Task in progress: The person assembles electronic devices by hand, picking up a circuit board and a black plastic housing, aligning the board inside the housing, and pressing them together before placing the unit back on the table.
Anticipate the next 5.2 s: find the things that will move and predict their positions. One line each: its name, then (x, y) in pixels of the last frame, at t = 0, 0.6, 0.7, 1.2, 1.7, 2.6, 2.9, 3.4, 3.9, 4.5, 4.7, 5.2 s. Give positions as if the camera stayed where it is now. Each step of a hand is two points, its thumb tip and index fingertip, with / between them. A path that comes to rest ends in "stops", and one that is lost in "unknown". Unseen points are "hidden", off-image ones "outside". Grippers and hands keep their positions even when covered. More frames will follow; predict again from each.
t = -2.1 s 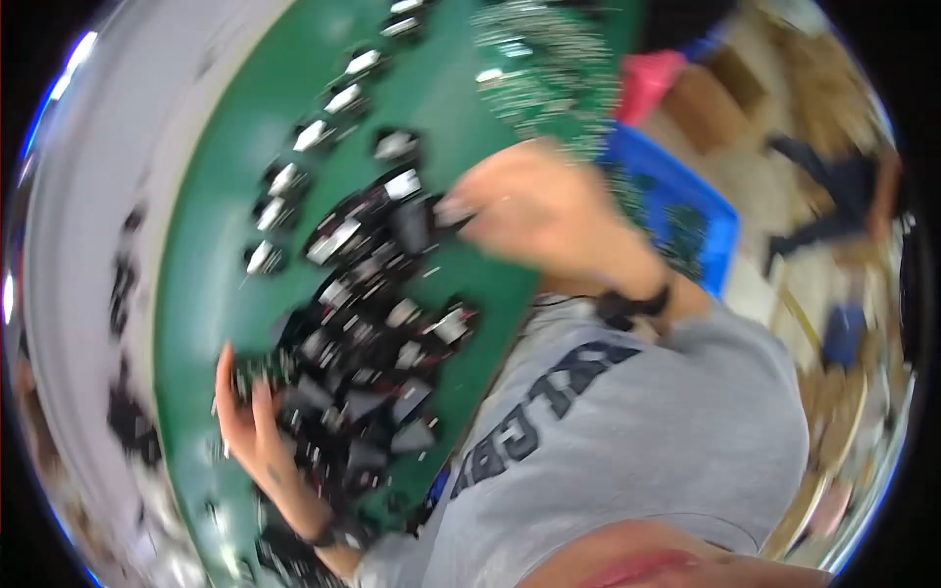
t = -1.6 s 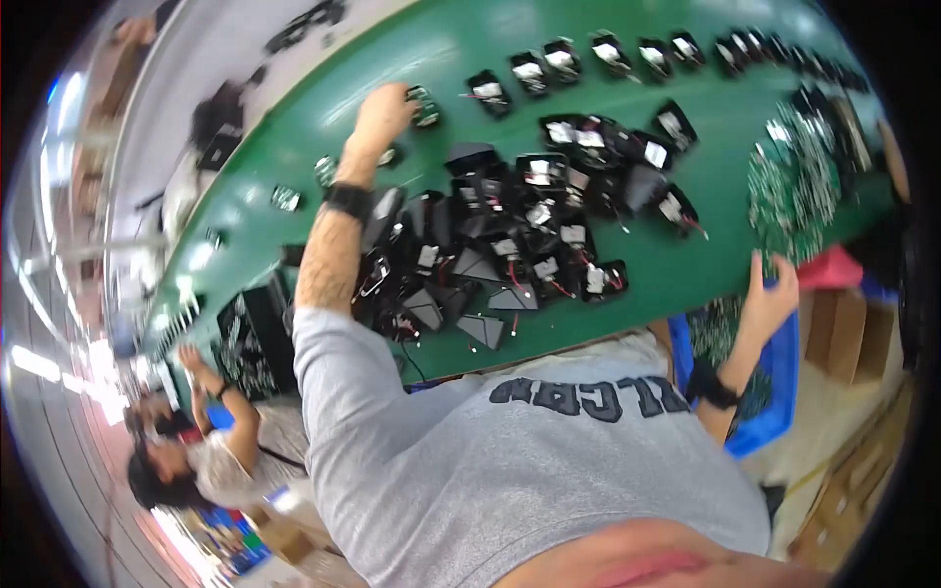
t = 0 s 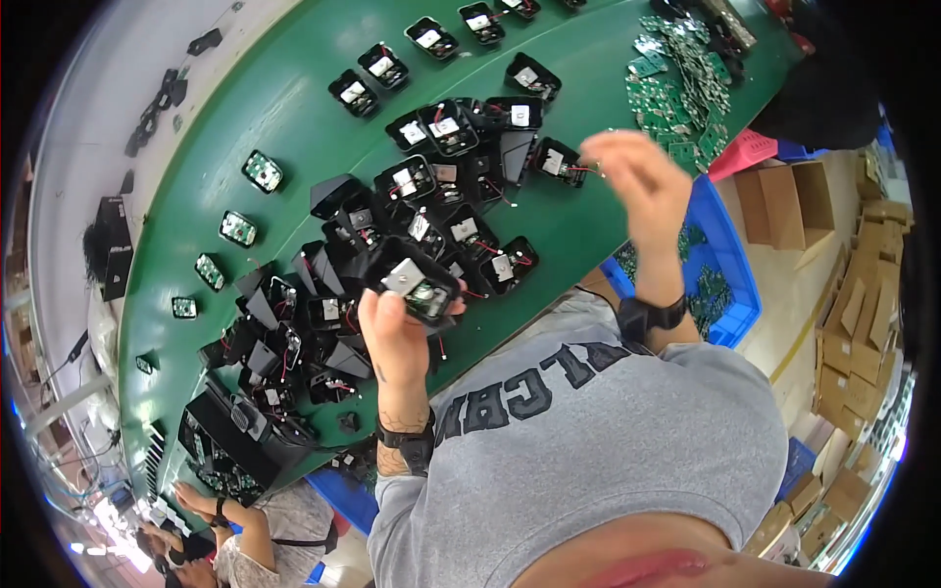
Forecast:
black plastic housing: (413, 282) (465, 254) (465, 255) (469, 245) (476, 239) (476, 197) (482, 206) (436, 210) (431, 205) (453, 225) (462, 233) (398, 259)
green circuit board: (570, 193) (516, 239) (505, 244) (448, 263) (455, 264) (443, 235) (427, 241) (397, 250) (396, 244) (419, 264) (426, 273) (359, 291)
left hand: (391, 295)/(417, 249) (451, 260)/(432, 225) (450, 261)/(431, 226) (443, 256)/(436, 207) (484, 282)/(430, 197) (454, 275)/(413, 218) (464, 273)/(436, 224) (438, 266)/(376, 221) (449, 255)/(378, 209) (479, 282)/(420, 218) (469, 278)/(433, 229) (391, 289)/(348, 261)
right hand: (592, 175)/(593, 158) (553, 279)/(545, 201) (545, 286)/(533, 206) (496, 294)/(467, 256) (487, 260)/(455, 202) (482, 199)/(457, 162) (482, 205)/(463, 167) (465, 251)/(441, 250) (463, 237)/(446, 236) (480, 260)/(475, 256) (475, 216)/(472, 221) (407, 275)/(403, 266)

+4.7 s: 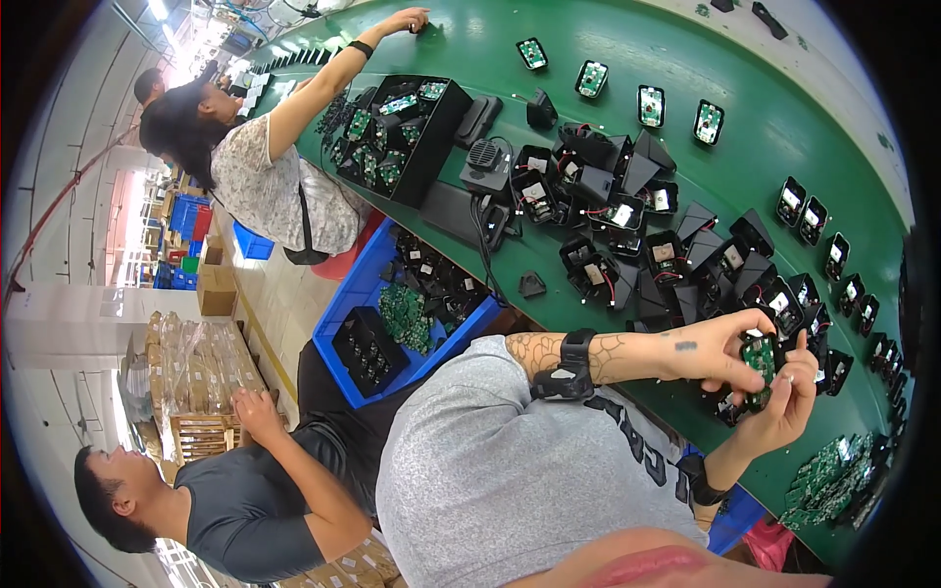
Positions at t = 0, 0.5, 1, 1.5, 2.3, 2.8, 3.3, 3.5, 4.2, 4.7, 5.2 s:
black plastic housing: (756, 362) (748, 310) (746, 322) (745, 326) (748, 363) (758, 341) (755, 350) (758, 350) (777, 366) (759, 180) (752, 177)
green circuit board: (759, 360) (754, 319) (754, 337) (751, 340) (748, 363) (766, 351) (760, 357) (763, 358) (778, 367) (763, 185) (756, 180)
black plastic housing: (790, 200) (790, 200) (790, 200) (790, 200) (790, 200) (790, 200) (790, 200) (790, 200) (790, 200) (790, 200) (762, 175)
left hand: (749, 390)/(769, 345) (733, 328)/(748, 284) (732, 343)/(750, 298) (730, 345)/(749, 302) (743, 342)/(744, 347) (745, 353)/(765, 319) (740, 364)/(757, 327) (741, 368)/(759, 327) (739, 319)/(743, 304) (687, 117)/(697, 102) (745, 157)/(736, 136)
right hand: (784, 379)/(783, 378) (748, 341)/(757, 338) (747, 354)/(755, 355) (742, 357)/(757, 355) (755, 387)/(765, 373) (754, 363)/(767, 357) (748, 379)/(761, 371) (754, 371)/(765, 366) (754, 414)/(759, 389) (783, 466)/(802, 468) (777, 464)/(803, 465)

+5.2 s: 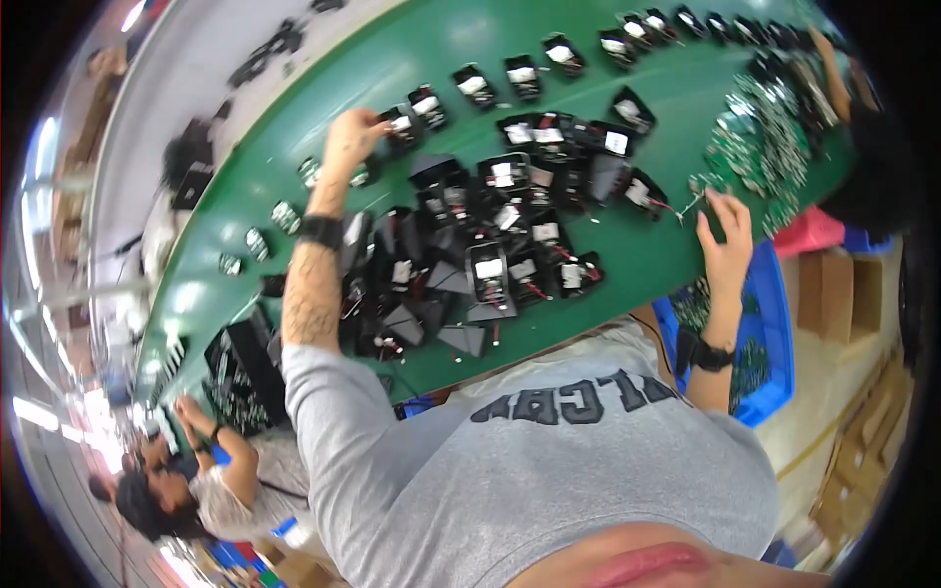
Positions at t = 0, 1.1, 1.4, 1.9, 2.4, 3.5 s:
black plastic housing: (396, 128) (552, 253) (568, 243) (572, 253) (579, 253) (530, 235)
green circuit board: (704, 187) (688, 227) (642, 261) (589, 255) (583, 254) (539, 236)
left hand: (390, 127)/(375, 122) (514, 255)/(532, 217) (562, 253)/(556, 207) (569, 262)/(562, 213) (590, 288)/(563, 203) (555, 265)/(515, 203)
right hand: (701, 218)/(716, 187) (703, 250)/(690, 213) (643, 301)/(665, 228) (608, 297)/(593, 247) (613, 288)/(587, 259) (567, 262)/(562, 211)

